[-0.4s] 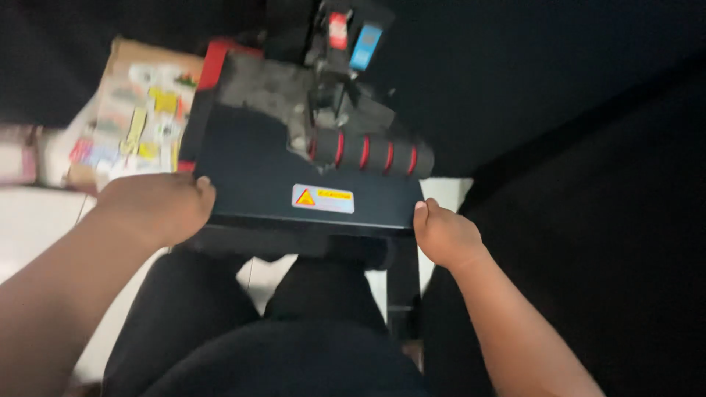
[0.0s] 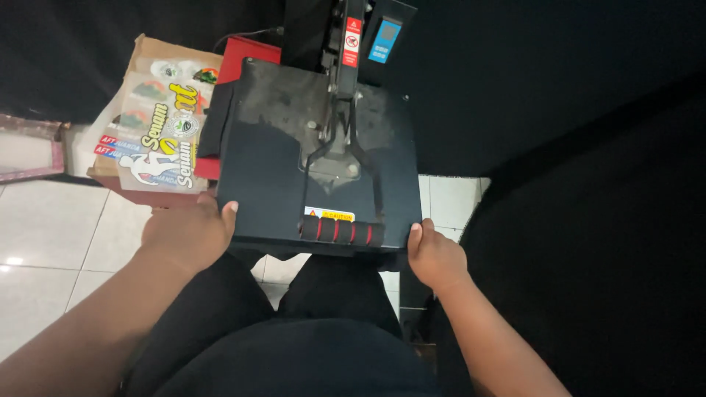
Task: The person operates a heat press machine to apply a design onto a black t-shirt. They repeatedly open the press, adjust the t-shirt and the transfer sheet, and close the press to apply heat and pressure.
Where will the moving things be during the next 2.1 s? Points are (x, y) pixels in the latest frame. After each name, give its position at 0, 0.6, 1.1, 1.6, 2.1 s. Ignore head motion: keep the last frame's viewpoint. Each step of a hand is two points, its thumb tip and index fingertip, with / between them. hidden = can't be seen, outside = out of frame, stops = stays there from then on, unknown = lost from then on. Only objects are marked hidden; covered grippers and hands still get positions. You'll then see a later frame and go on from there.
left hand: (232, 203)/(201, 209) (230, 205)/(202, 212) (280, 189)/(269, 155) stops
right hand: (416, 230)/(424, 234) (409, 230)/(417, 235) (362, 206)/(370, 174) stops

